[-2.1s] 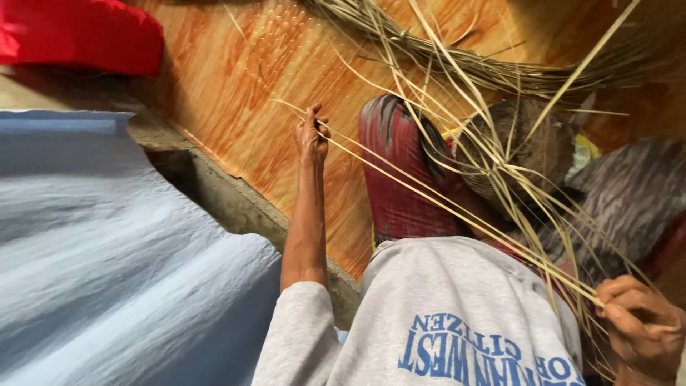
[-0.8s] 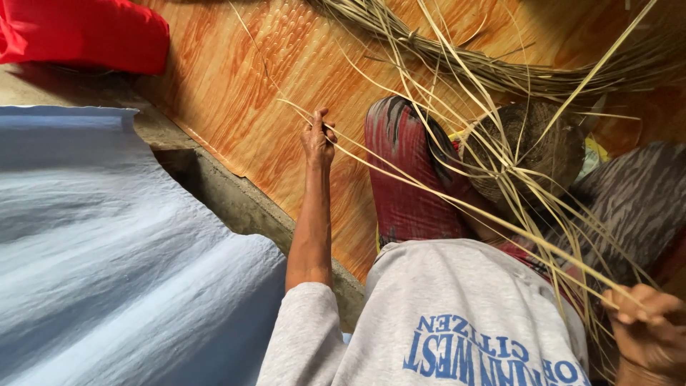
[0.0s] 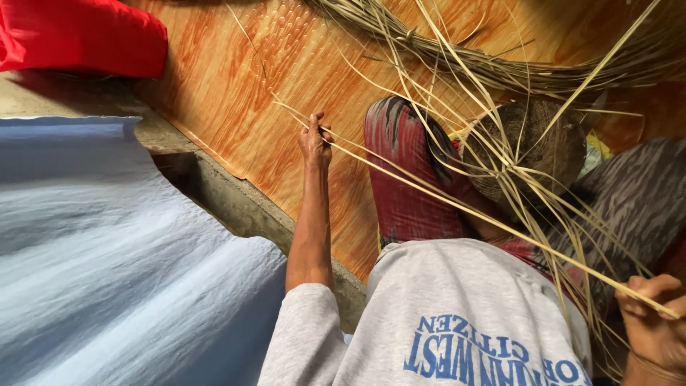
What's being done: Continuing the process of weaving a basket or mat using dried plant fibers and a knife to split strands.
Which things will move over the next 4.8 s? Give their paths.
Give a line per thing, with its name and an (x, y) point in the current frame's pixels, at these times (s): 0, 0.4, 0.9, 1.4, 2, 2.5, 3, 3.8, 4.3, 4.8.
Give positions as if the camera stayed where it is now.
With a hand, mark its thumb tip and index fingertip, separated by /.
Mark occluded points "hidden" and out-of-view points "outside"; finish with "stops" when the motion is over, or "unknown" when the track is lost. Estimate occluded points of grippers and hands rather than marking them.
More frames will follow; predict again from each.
partly woven fiber strands with central knot: (510, 168) (510, 168) (510, 168) (552, 194) (541, 197) (534, 197) (521, 195) stops
long pale fiber strip: (477, 216) (473, 213) (484, 187) (573, 221) (671, 223) (650, 238) hidden hidden hidden hidden
left hand: (311, 115)/(319, 113) (303, 117)/(312, 116) (370, 100)/(359, 84) (584, 237)/(588, 232) (555, 213)/(551, 215) (554, 206)/(560, 203) (541, 199)/(541, 203) (538, 202)/(533, 203) (537, 202)/(534, 206) (535, 207)/(534, 207)
right hand: (674, 322)/(668, 322) (655, 316)/(654, 309) (580, 260)/(593, 253) (570, 228)/(583, 226) outside outside (561, 228)/(574, 215) (535, 234)/(534, 223) (535, 228)/(540, 209) (543, 227)/(544, 201)

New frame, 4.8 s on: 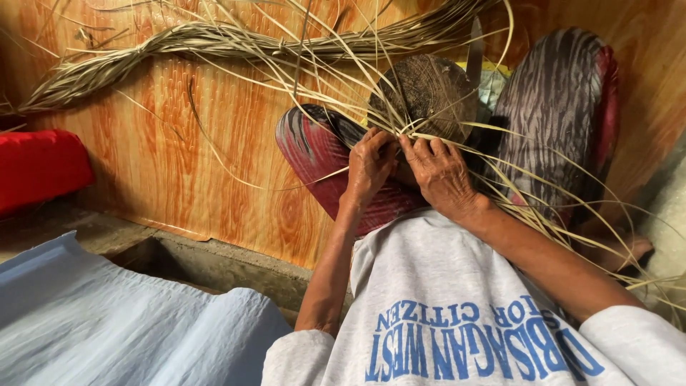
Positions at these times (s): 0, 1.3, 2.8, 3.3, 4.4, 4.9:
right hand: (419, 157)/(402, 135) (407, 170)/(410, 173) (404, 153)/(408, 154) (393, 169)/(385, 161) (410, 182)/(419, 189) (488, 152)/(494, 159)

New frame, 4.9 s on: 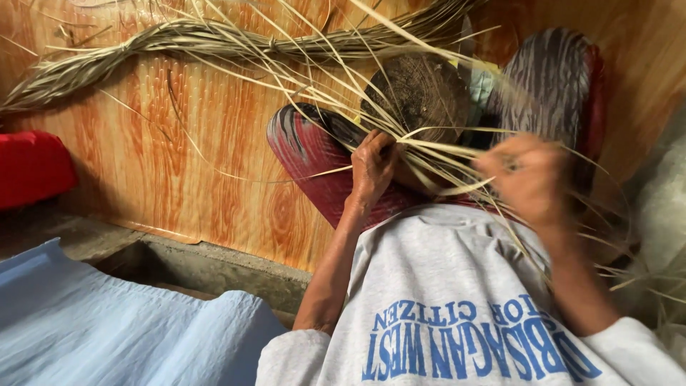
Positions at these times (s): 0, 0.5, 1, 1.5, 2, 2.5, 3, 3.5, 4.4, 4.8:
left hand: (400, 148)/(394, 148) (399, 146)/(396, 146) (395, 116)/(390, 113) (125, 3)/outside (296, 114)/(274, 104) (392, 151)/(387, 138) (379, 144)/(385, 150) (377, 143)/(382, 153) stops
right hand: (484, 152)/(491, 159) (411, 199)/(406, 158) (412, 195)/(406, 177) (417, 184)/(400, 152) (418, 183)/(396, 154) (415, 169)/(397, 156) (418, 169)/(394, 154) (418, 174)/(391, 160) stops

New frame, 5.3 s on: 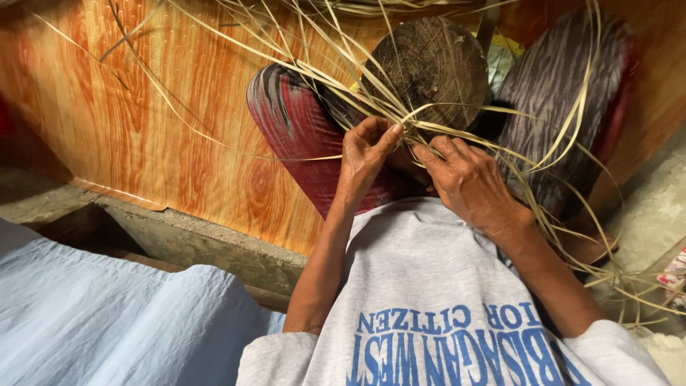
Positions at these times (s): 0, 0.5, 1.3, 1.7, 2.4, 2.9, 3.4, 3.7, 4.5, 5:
partly woven fiber strands with central knot: (406, 124) (401, 115) (403, 111) (393, 103) stops
left hand: (402, 129)/(399, 131) (396, 118)/(395, 127) (403, 112)/(392, 119) (342, 92)/(336, 87) outside (312, 6)/outside (318, 4)/outside outside (316, 10)/outside (314, 2)/outside
right hand: (430, 160)/(412, 144) (412, 126)/(440, 75) (658, 225)/(653, 238) (635, 0)/(641, 13) outside outside outside outside outside outside

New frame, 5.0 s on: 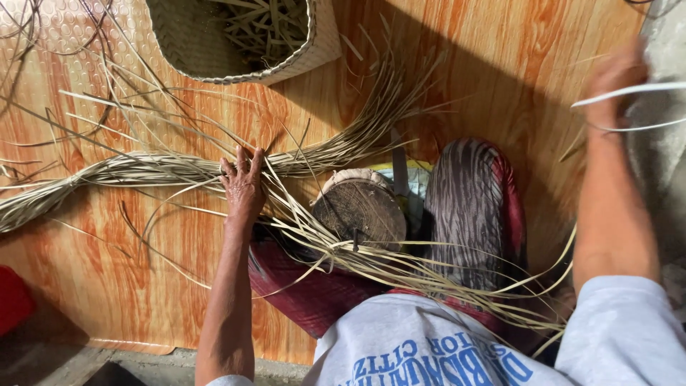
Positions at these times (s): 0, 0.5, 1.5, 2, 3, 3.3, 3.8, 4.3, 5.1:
long pale fiber strip: (579, 62) (512, 62) (570, 103) (530, 96) (420, 196) (428, 197) (420, 201) (196, 151) (335, 287)
left hand: (258, 182)/(260, 150) (256, 181)/(258, 149) (260, 190)/(261, 151) (258, 191)/(260, 151) (431, 230)/(430, 238) (439, 240)/(440, 248) (313, 288)/(311, 300) (183, 320)/(173, 317) (335, 333)/(341, 328)
right hand: (618, 51)/(608, 62) (465, 95)/(456, 91) (474, 123)/(470, 108) (536, 104)/(539, 100) (454, 215)/(449, 201) (408, 163)/(412, 160) (508, 114)/(524, 126) (517, 221)/(527, 200) (325, 301)/(329, 310)

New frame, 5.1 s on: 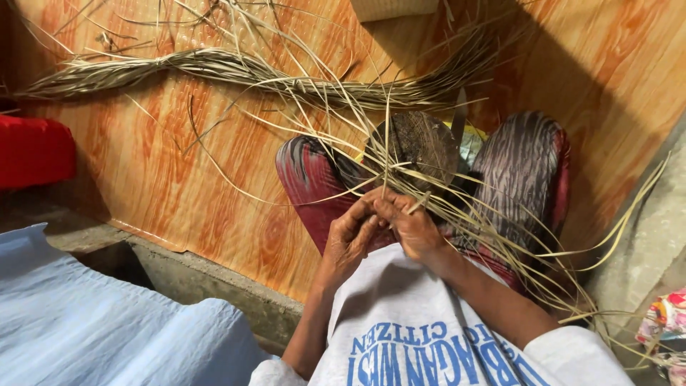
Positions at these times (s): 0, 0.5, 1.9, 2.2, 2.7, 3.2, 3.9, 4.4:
long pale fiber strip: (386, 188) (429, 154) (402, 164) (414, 158) (412, 182) (392, 206) (410, 178) (381, 172)
left hand: (383, 212)/(388, 213) (291, 221)/(291, 223) (289, 176)/(290, 165) (428, 154)/(420, 148) (396, 202)/(389, 201) (356, 245)/(353, 238) (416, 193)/(416, 200) (384, 123)/(393, 139)
right hand: (373, 197)/(372, 209) (410, 152)/(395, 156) (451, 129)/(437, 133) (440, 136)/(429, 141) (461, 121)/(444, 130) (472, 112)/(457, 125) (454, 108)/(437, 126) (420, 159)/(388, 150)

